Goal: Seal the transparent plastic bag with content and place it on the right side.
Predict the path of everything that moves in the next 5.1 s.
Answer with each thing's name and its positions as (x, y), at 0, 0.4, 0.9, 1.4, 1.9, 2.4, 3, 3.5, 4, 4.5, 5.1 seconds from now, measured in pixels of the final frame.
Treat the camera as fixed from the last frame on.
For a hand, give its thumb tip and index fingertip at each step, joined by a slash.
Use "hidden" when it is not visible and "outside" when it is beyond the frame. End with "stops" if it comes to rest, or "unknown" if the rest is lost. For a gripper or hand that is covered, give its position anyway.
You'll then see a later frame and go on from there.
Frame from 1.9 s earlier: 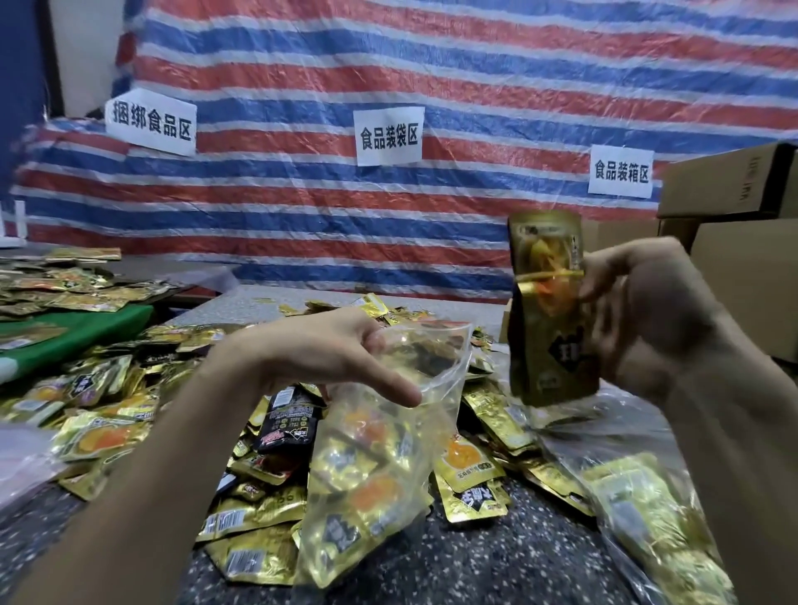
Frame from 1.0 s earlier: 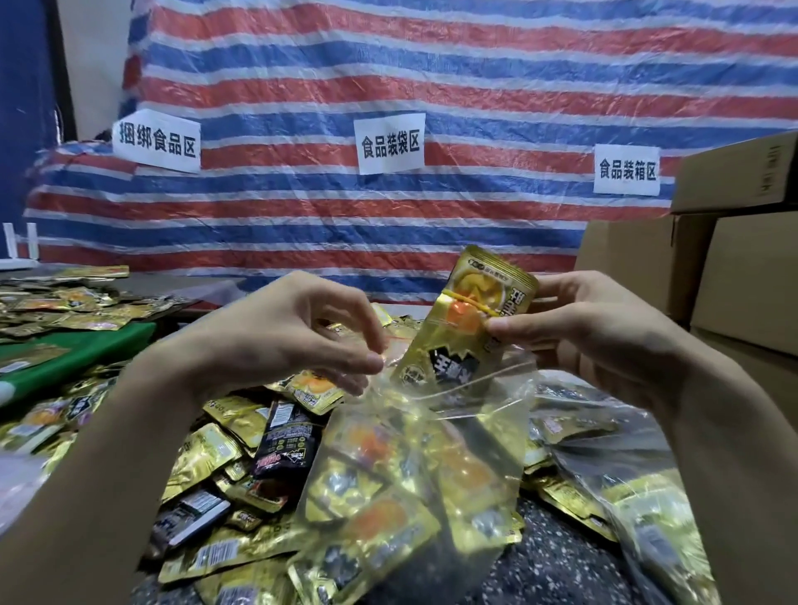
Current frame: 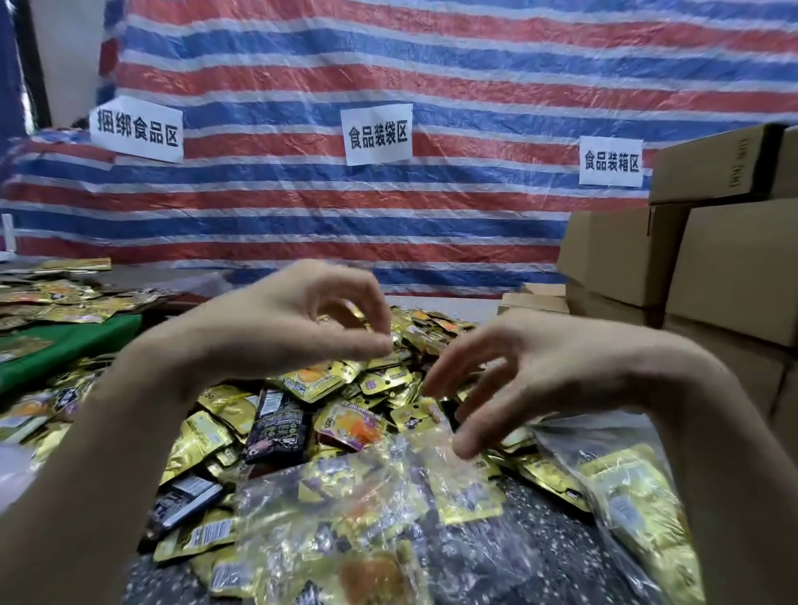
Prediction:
clear zip bag with gold packets: (380, 524) (380, 524) (407, 544) (400, 493) (386, 461) (352, 466) hidden (389, 474) (337, 473) (418, 431) hidden
banded bundle of gold snack packets: (368, 574) (368, 574) (367, 588) (362, 534) (403, 517) (375, 522) (399, 550) hidden hidden hidden hidden
banded bundle of gold snack packets: (459, 480) (459, 480) (459, 480) (479, 444) (465, 275) (477, 353) (424, 415) (403, 480) (356, 490) (420, 451) (376, 463)
left hand: (392, 358)/(392, 347) (446, 473)/(450, 430) (437, 466)/(430, 435) (391, 382)/(396, 369) (406, 370)/(405, 362) (391, 377)/(391, 387) (440, 360)/(435, 361) (420, 329)/(411, 321) (417, 318)/(396, 313) (406, 319)/(376, 350) (320, 360)/(357, 355)
right hand: (452, 458)/(420, 410) (499, 483)/(505, 482) (448, 474)/(481, 484) (459, 414)/(465, 411) (512, 263)/(504, 241) (503, 327)/(484, 307) (426, 344)/(433, 364) (408, 299)/(369, 352) (407, 424)/(376, 402) (441, 357)/(432, 346) (503, 352)/(484, 343)

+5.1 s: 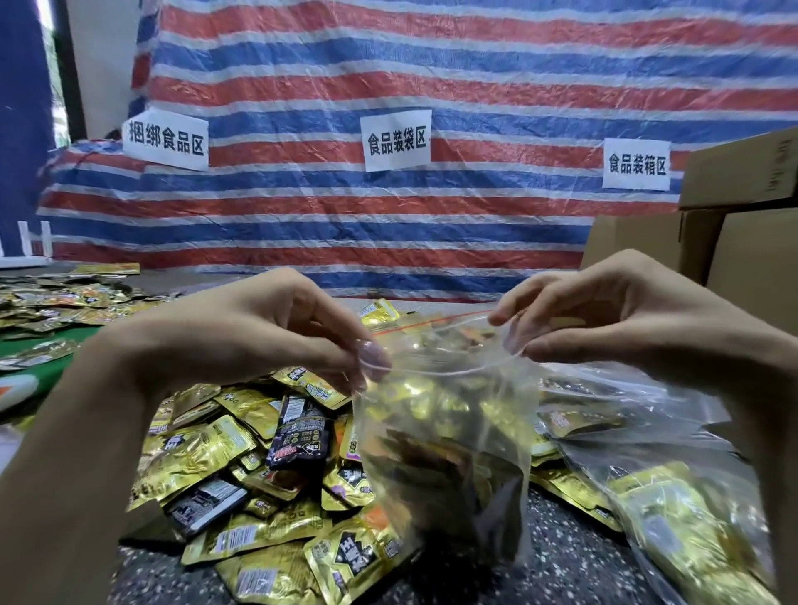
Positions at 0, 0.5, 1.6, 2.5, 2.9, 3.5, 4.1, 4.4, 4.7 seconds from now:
clear zip bag with gold packets: (445, 443) (441, 471) (452, 450) (445, 457) (435, 456) (446, 461) (425, 454) stops
banded bundle of gold snack packets: hidden (485, 529) (494, 491) (488, 494) (478, 492) (487, 497) (468, 488) (478, 496) (476, 502)
banded bundle of gold snack packets: (443, 489) (411, 522) (437, 488) (429, 493) (418, 491) (429, 495) (407, 489) (408, 493) (401, 494)
left hand: (351, 368)/(386, 364) (358, 363)/(369, 362) (407, 330)/(419, 306) (398, 336)/(396, 342) (391, 339)/(388, 344) (414, 341)/(408, 348) (361, 340)/(362, 354) (358, 337)/(356, 346) (350, 338)/(345, 352)
right hand: (539, 363)/(517, 353) (544, 378)/(518, 367) (421, 344)/(408, 330) (429, 353)/(431, 360) (413, 361)/(411, 354) (407, 338)/(404, 347) (496, 373)/(505, 376) (526, 362)/(527, 353) (528, 365)/(525, 355)

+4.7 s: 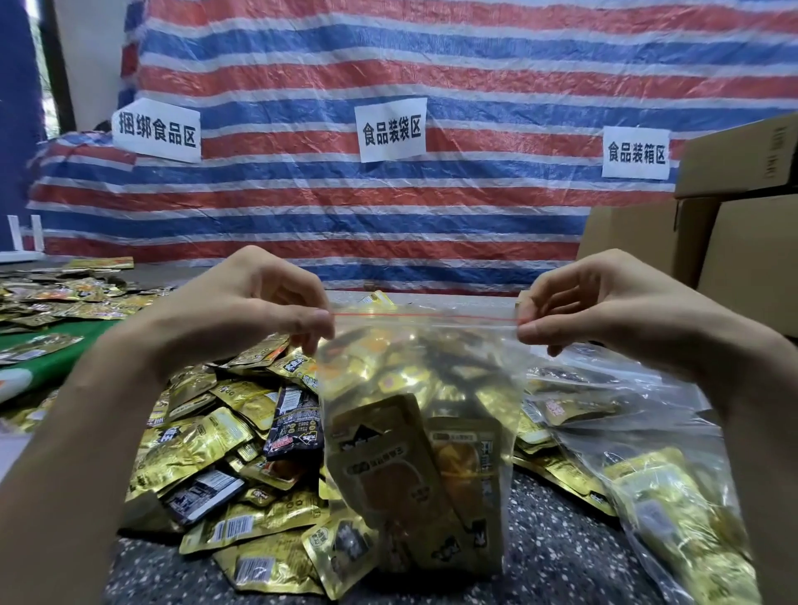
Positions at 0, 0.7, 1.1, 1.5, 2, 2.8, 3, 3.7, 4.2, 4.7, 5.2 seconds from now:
clear zip bag with gold packets: (420, 439) (416, 456) (419, 458) (418, 462) (418, 452) (433, 451) (439, 454) (439, 449) (435, 454) (443, 456) (437, 442)
banded bundle of gold snack packets: (469, 486) (468, 496) (470, 494) (467, 500) (466, 494) (481, 499) (483, 500) (484, 499) (485, 497) (489, 498) (483, 496)
banded bundle of gold snack packets: (393, 480) (388, 491) (388, 493) (385, 495) (393, 491) (407, 493) (410, 494) (408, 496) (409, 499) (412, 506) (406, 491)
left hand: (340, 323)/(335, 338) (474, 357)/(468, 345) (483, 353)/(469, 346) (473, 342)/(468, 341) (452, 339)/(446, 336) (420, 347)/(425, 340) (434, 341)/(429, 339) (372, 337)/(363, 332) (389, 332)/(392, 330) (403, 330)/(396, 353) (360, 327)/(360, 341)
right hand: (521, 348)/(519, 339) (507, 364)/(492, 346) (485, 351)/(495, 348) (466, 351)/(463, 347) (456, 343)/(460, 338) (453, 339)/(462, 352) (440, 342)/(450, 350) (432, 352)/(436, 325) (381, 328)/(384, 336) (396, 334)/(407, 346) (485, 344)/(483, 349)

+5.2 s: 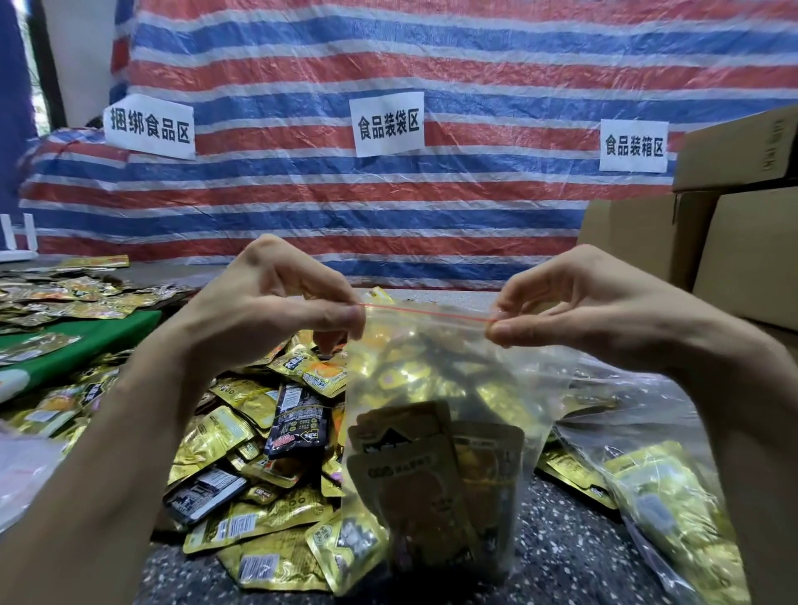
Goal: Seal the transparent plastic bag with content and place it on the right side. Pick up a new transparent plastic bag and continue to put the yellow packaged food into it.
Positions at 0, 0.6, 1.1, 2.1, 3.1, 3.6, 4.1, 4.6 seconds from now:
clear zip bag with gold packets: (443, 439) (445, 441) (475, 442) (552, 472) (605, 550) stops
banded bundle of gold snack packets: (487, 493) (486, 491) (513, 496) (590, 507) hidden hidden hidden hidden
banded bundle of gold snack packets: (411, 489) (415, 485) (440, 487) (540, 488) (554, 507) stops
clear zip bag with red seal line: hidden hidden hidden hidden outside outside (341, 450) (379, 603)
left hand: (360, 323)/(360, 337) (356, 321)/(367, 329) (385, 317)/(391, 331) (469, 362)/(474, 332) outside outside (257, 489)/(281, 456) (286, 445)/(310, 479)
right hand: (488, 339)/(486, 344) (551, 348)/(540, 361) (580, 347)/(608, 372) (478, 412)/(483, 413) (370, 491)/(362, 469) (385, 488)/(376, 473) (389, 467)/(378, 425) (393, 531)/(379, 499)

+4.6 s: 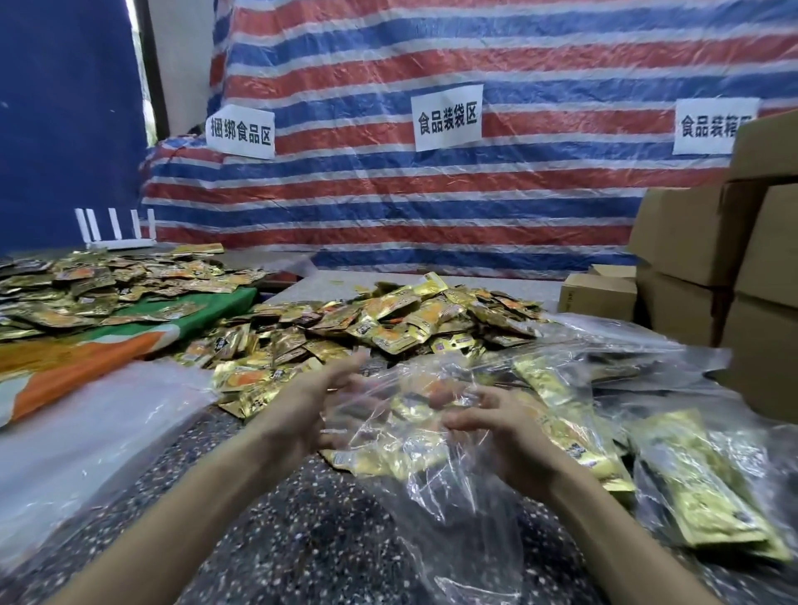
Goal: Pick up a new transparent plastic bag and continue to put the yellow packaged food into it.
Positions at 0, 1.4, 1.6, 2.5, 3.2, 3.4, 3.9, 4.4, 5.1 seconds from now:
clear zip bag with red seal line: (430, 468) (516, 484) (511, 482) (501, 479) (496, 461) (488, 446) (500, 448) (484, 453) (482, 461)
bundle of black snack packets: (370, 370) (370, 370) (370, 370) (383, 348) (463, 422) (482, 471) (489, 474) (478, 487) (483, 493)
bundle of black snack packets: hidden hidden hidden hidden hidden hidden hidden (355, 366) (390, 283)
left hand: (374, 363)/(386, 393) (429, 440)/(415, 419) (445, 469)/(419, 434) (381, 341)/(361, 331) (482, 363)/(465, 340) (452, 337)/(465, 303) (396, 375)/(401, 362) (363, 375)/(347, 377) (349, 248)/(330, 230)
right hand: (441, 428)/(432, 411) (497, 393)/(489, 403) (499, 389)/(489, 398) (485, 393)/(477, 403) (504, 365)/(490, 355) (523, 353)/(508, 342) (525, 339)/(515, 329) (504, 358)/(495, 346) (482, 360)/(485, 341)

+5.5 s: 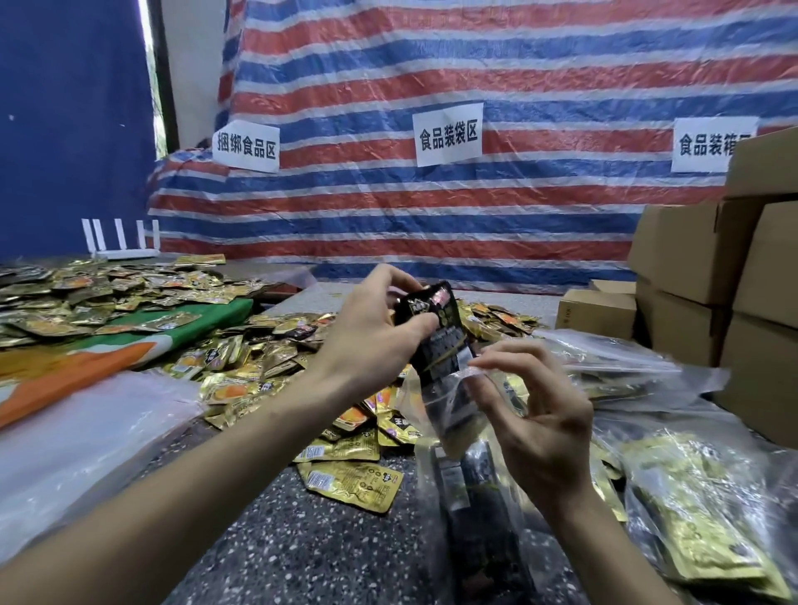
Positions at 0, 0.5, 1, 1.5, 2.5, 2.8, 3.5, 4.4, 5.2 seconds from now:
clear zip bag with red seal line: (474, 493) (499, 480) (469, 476) (415, 439) (408, 447) (404, 457) (379, 465) (386, 469) (401, 469)
bundle of black snack packets: (481, 524) (507, 524) (483, 523) (403, 492) (423, 498) (421, 506) (406, 506) (404, 512) (413, 516)
bundle of black snack packets: (443, 362) (490, 511) (464, 516) (368, 482) (369, 491) (366, 500) (352, 507) (347, 518) (351, 515)
left hand: (437, 312)/(428, 289) (482, 385)/(466, 418) (433, 380)/(417, 382) (369, 325)/(395, 321) (320, 333)/(317, 342) (338, 336)/(327, 350) (337, 339)/(336, 344) (324, 338)/(302, 377) (317, 332)/(312, 365)
right hand: (471, 373)/(474, 363) (504, 354)/(513, 349) (516, 382)/(510, 382) (506, 382)/(523, 378) (519, 334)/(498, 309) (521, 361)/(478, 359) (340, 342)/(340, 342) (420, 356)/(426, 362) (520, 366)/(516, 371)

